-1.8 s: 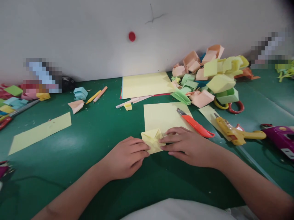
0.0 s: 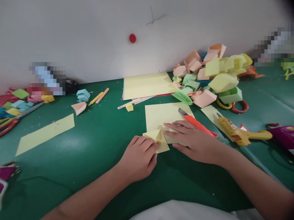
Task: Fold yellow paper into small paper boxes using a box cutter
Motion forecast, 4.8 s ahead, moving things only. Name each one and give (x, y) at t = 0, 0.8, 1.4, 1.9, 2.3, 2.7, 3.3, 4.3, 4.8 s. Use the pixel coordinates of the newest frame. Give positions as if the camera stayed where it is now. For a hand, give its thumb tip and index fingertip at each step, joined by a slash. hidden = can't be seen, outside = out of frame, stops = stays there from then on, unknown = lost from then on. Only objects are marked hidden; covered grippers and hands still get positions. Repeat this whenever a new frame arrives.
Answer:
left hand: (156, 154)/(160, 146) (156, 153)/(159, 147) (152, 150)/(153, 148) (151, 152)/(154, 142) (146, 146)/(154, 144) (152, 151)/(156, 149) (149, 143)/(154, 142) (152, 148)/(156, 146) (151, 150)/(156, 146)
right hand: (175, 145)/(163, 136) (166, 145)/(156, 133) (166, 156)/(156, 140) (167, 151)/(157, 143) (167, 150)/(157, 142) (165, 150)/(160, 148) (165, 144)/(162, 144) (166, 140)/(162, 142) (165, 146)/(163, 146)

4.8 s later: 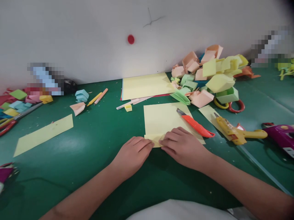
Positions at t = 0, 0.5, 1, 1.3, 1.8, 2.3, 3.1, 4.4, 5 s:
left hand: (149, 150)/(155, 146) (146, 159)/(155, 147) (145, 161)/(153, 149) (147, 161)/(155, 149) (148, 158)/(156, 150) (149, 160)/(156, 150) (148, 156)/(156, 151) (153, 147)/(153, 138) (154, 144)/(155, 141)
right hand: (163, 146)/(162, 146) (170, 150)/(161, 145) (168, 157)/(162, 142) (170, 156)/(162, 144) (169, 148)/(162, 143) (169, 147)/(164, 150) (169, 152)/(164, 152) (170, 159)/(165, 155) (166, 150)/(163, 150)

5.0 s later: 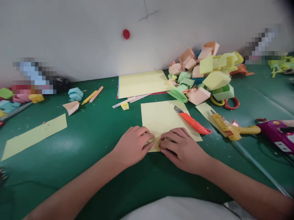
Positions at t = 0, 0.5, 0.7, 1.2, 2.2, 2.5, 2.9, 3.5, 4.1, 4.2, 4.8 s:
small folded yellow paper: (155, 144) (154, 144) (154, 145) (153, 147) (156, 146) (156, 146) (160, 149) (162, 150) (160, 150) (159, 151) (156, 150)
left hand: (152, 143)/(153, 139) (151, 140)/(153, 137) (151, 140)/(153, 137) (153, 139)/(152, 138) (149, 144)/(150, 144) (147, 144)/(147, 147) (153, 153)/(152, 154) (154, 157)/(160, 150) (150, 169)/(158, 152) (152, 169)/(159, 153) (151, 166)/(156, 154)
right hand: (164, 148)/(161, 148) (164, 147)/(157, 148) (164, 150)/(159, 152) (163, 152)/(158, 156) (166, 142)/(162, 144) (166, 141)/(164, 142) (170, 147)/(164, 147) (179, 154)/(166, 151) (176, 166)/(165, 155) (170, 162)/(165, 156) (169, 161)/(160, 153)

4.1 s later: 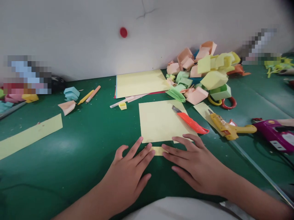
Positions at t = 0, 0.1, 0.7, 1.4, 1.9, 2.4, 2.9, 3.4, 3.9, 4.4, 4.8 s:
small folded yellow paper: (158, 151) (157, 152) (154, 151) (150, 138) (155, 139) (154, 139) (154, 140) (154, 140) (154, 142) (152, 141) (151, 140)
left hand: (147, 170)/(155, 153) (149, 170)/(157, 154) (148, 168)/(153, 155) (140, 138)/(145, 131) (144, 139)/(152, 133) (140, 141)/(145, 144) (143, 147)/(150, 144) (149, 148)/(153, 145) (150, 151)/(153, 142) (153, 152)/(152, 144) (153, 152)/(152, 144)
right hand: (173, 167)/(162, 156) (168, 163)/(162, 157) (167, 162)/(157, 154) (161, 139)/(150, 135) (161, 134)/(156, 134) (162, 133)/(157, 133) (162, 137)/(154, 137) (165, 143)/(156, 140) (165, 146)/(155, 140) (164, 148)/(155, 140) (162, 143)/(155, 141)

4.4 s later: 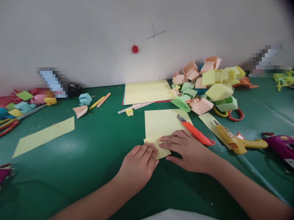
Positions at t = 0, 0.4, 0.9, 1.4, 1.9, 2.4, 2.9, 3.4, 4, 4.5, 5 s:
small folded yellow paper: (158, 147) (156, 146) (156, 144) stops
left hand: (157, 158)/(157, 151) (158, 159)/(157, 151) (153, 153)/(155, 149) (151, 152)/(154, 150) (147, 147)/(153, 144) (148, 148)/(153, 146) (152, 151)/(155, 148) (151, 151)/(155, 148) (149, 159)/(156, 148) (150, 153)/(154, 149) (148, 153)/(155, 149)
right hand: (169, 156)/(160, 147) (167, 150)/(160, 148) (167, 148)/(162, 149) (166, 148)/(162, 149) (168, 144)/(160, 143) (167, 145)/(160, 144) (169, 147)/(157, 147) (166, 148)/(157, 146) (165, 157)/(157, 147) (171, 149)/(158, 147) (171, 148)/(158, 147)

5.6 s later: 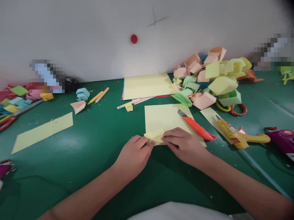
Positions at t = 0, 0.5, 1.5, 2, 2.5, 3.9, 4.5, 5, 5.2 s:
small folded yellow paper: (155, 137) (155, 138) (155, 137) (155, 138) (155, 138) (156, 137) (155, 141) (156, 145) (156, 146)
left hand: (151, 147)/(156, 144) (151, 147)/(156, 144) (148, 155)/(156, 147) (149, 159)/(156, 148) (143, 154)/(155, 152) (148, 140)/(148, 131) (148, 141)/(152, 137) (149, 145)/(150, 147) (151, 149)/(149, 148)
right hand: (168, 141)/(160, 142) (168, 141)/(161, 142) (167, 152)/(161, 145) (172, 156)/(161, 147) (175, 146)/(165, 145) (167, 141)/(166, 144) (163, 139)/(160, 138) (167, 144)/(160, 145) (168, 147)/(160, 147)

